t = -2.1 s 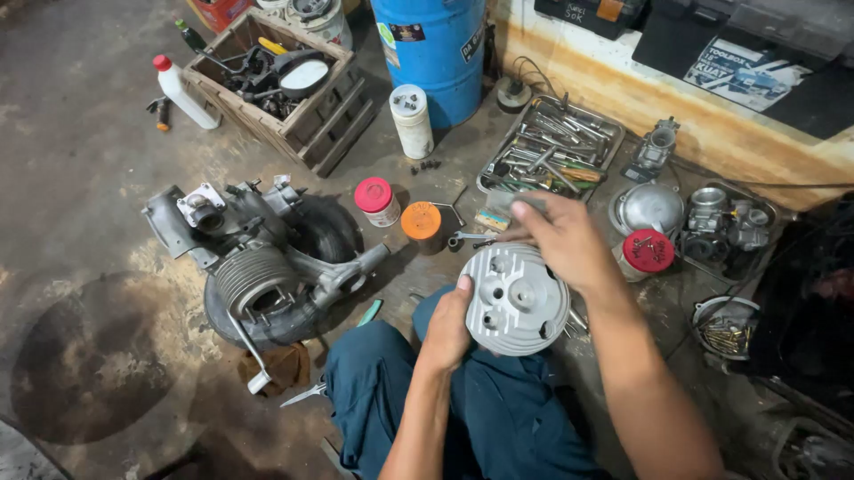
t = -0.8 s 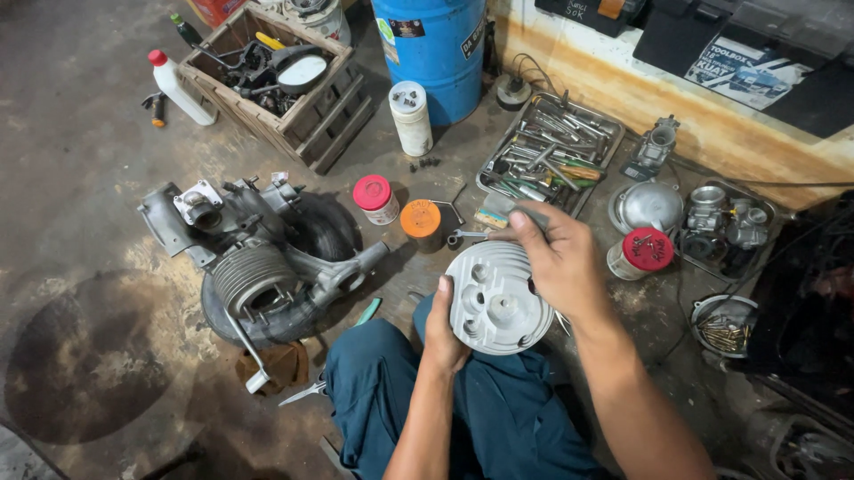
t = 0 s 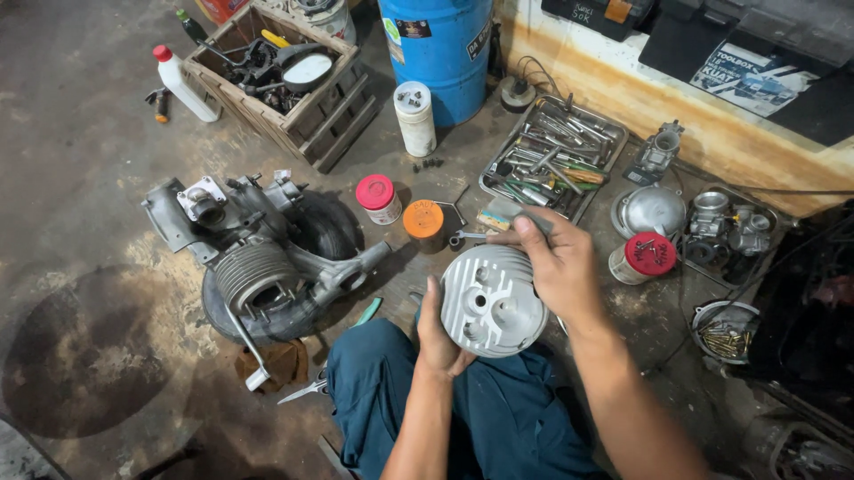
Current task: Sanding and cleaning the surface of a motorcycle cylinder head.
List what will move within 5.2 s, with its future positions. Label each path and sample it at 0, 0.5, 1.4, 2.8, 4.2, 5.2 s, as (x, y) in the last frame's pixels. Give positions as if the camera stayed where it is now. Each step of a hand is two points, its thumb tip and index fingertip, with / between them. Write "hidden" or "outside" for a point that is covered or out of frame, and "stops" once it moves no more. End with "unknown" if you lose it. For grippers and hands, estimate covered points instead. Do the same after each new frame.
silver finned cylinder head: (492, 300) (487, 303) (483, 308) (481, 302) (461, 313) (472, 293)
folded gray sandpaper: (522, 216) (522, 222) (476, 224) (477, 215) (476, 237) (484, 215)
left hand: (424, 280)/(478, 268) (419, 284)/(469, 270) (427, 277)/(472, 265) (420, 280)/(468, 259) (400, 283)/(454, 260) (438, 340)/(455, 297)
right hand: (523, 221)/(505, 216) (527, 229)/(512, 231) (480, 231)/(468, 227) (470, 221)/(464, 215) (479, 245)/(464, 242) (485, 223)/(472, 216)

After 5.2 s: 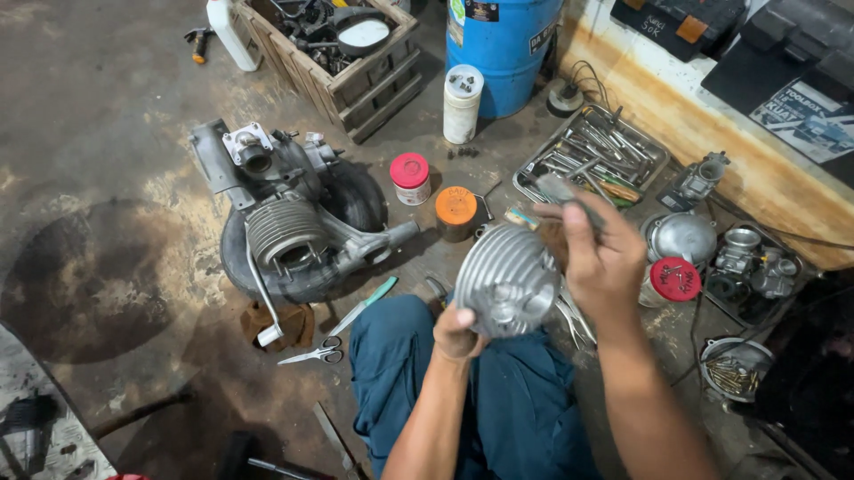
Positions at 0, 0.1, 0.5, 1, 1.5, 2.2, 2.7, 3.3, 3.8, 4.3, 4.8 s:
silver finned cylinder head: (507, 281) (506, 280) (490, 266) (481, 257) (481, 254) (487, 252) (482, 249) stops
folded gray sandpaper: (567, 199) (574, 230) (512, 304) (499, 293) (510, 289) (525, 283) (517, 289) (508, 298) (509, 301) (520, 290) (523, 289)
left hand: (466, 322)/(489, 282) (483, 321)/(482, 228) (464, 301)/(462, 235) (461, 285)/(444, 214) (474, 292)/(445, 216) (478, 286)/(454, 212) (487, 289)/(449, 213) (478, 284)/(449, 213) (477, 287)/(451, 215) (489, 299)/(443, 216) (488, 297)/(446, 221)
right hand: (567, 207)/(551, 199) (560, 235)/(563, 230) (522, 326)/(516, 302) (495, 304)/(486, 293) (497, 295)/(487, 294) (518, 294)/(502, 280) (498, 295)/(494, 289) stops

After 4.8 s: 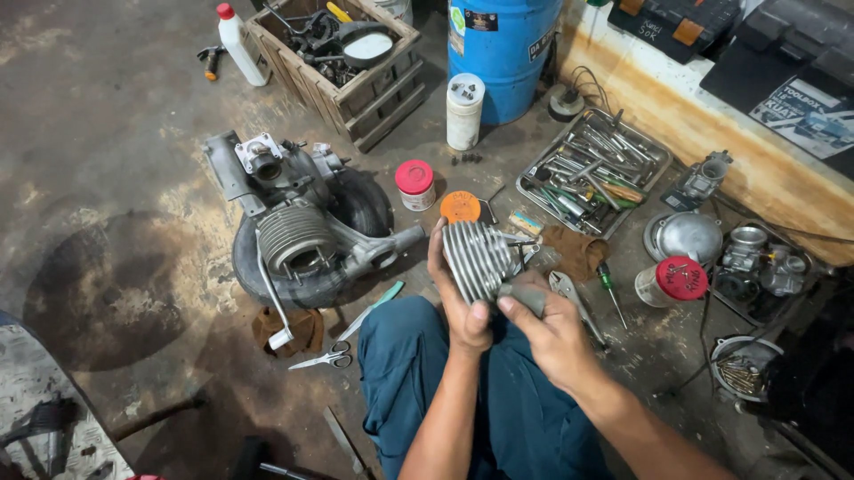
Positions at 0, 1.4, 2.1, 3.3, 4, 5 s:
silver finned cylinder head: (476, 261) (489, 262) stops
folded gray sandpaper: (523, 297) (516, 313) hidden (522, 289) hidden hidden
left hand: (486, 305)/(444, 232) (487, 297)/(457, 224) (491, 278)/(467, 220) (482, 277)/(465, 223) stops
right hand: (504, 306)/(495, 303) (501, 313)/(496, 301) (506, 309)/(497, 302) (509, 303)/(508, 295) (525, 307)/(505, 296) (512, 304)/(500, 301)

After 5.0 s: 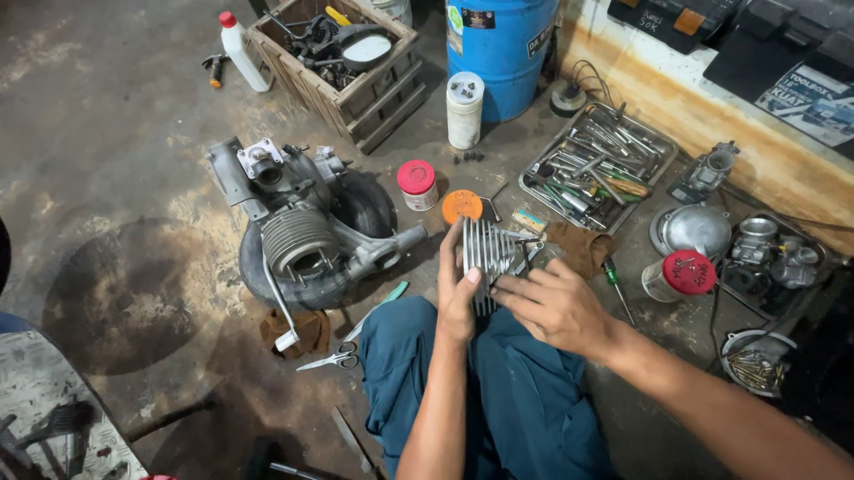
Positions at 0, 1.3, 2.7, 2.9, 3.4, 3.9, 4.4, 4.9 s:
folded gray sandpaper: hidden (517, 310) (526, 289) (526, 307) (524, 289) (525, 301) stops
left hand: (474, 273)/(458, 219) (475, 276)/(457, 219) (504, 280)/(476, 224) stops

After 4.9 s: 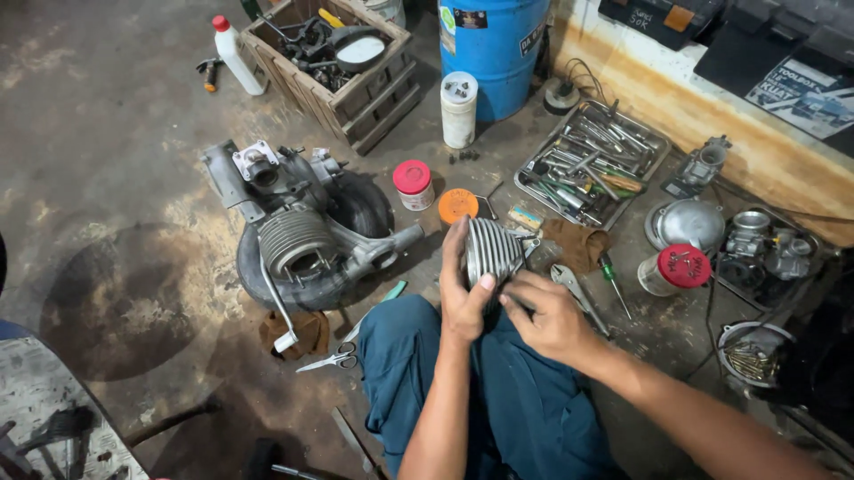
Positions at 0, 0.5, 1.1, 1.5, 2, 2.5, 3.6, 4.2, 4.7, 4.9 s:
silver finned cylinder head: (492, 256) (493, 256) (490, 255) (491, 255) (491, 257) (491, 255) (480, 255) (463, 266) (483, 268) (480, 266)
folded gray sandpaper: (520, 303) hidden hidden hidden (515, 304) hidden (516, 296) (505, 286) (520, 296) (522, 297)
left hand: (496, 281)/(468, 223) (497, 279)/(468, 222) (496, 279)/(467, 222) (497, 279)/(469, 223) (498, 281)/(467, 224) (496, 277)/(469, 223) (494, 283)/(451, 219) (464, 275)/(427, 236) (468, 265)/(451, 235) (480, 268)/(449, 238)

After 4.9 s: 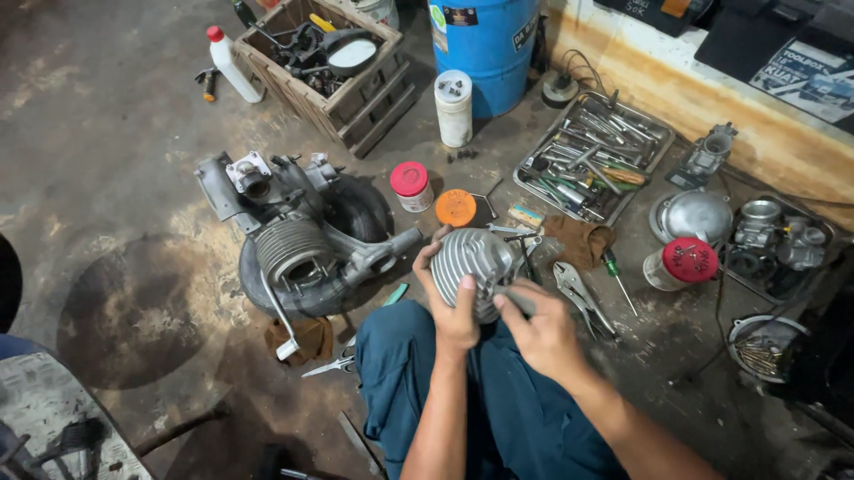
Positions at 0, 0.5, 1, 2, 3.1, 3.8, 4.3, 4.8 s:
folded gray sandpaper: (518, 300) (511, 304) (514, 298) (516, 303) (500, 291) (508, 293) (521, 308) (520, 313)
left hand: (473, 273)/(442, 243) (465, 275)/(439, 249) (464, 276)/(438, 250) (462, 280)/(434, 254) (463, 278)/(440, 252) (492, 278)/(442, 249) (494, 281)/(443, 255) (490, 282)/(444, 263)
right hand: (498, 297)/(492, 302) (496, 299)/(489, 305) (500, 294)/(493, 295) (494, 298)/(493, 291) (511, 304)/(503, 300) (514, 304)/(501, 297) (512, 299)/(497, 297) (505, 306)/(497, 304)

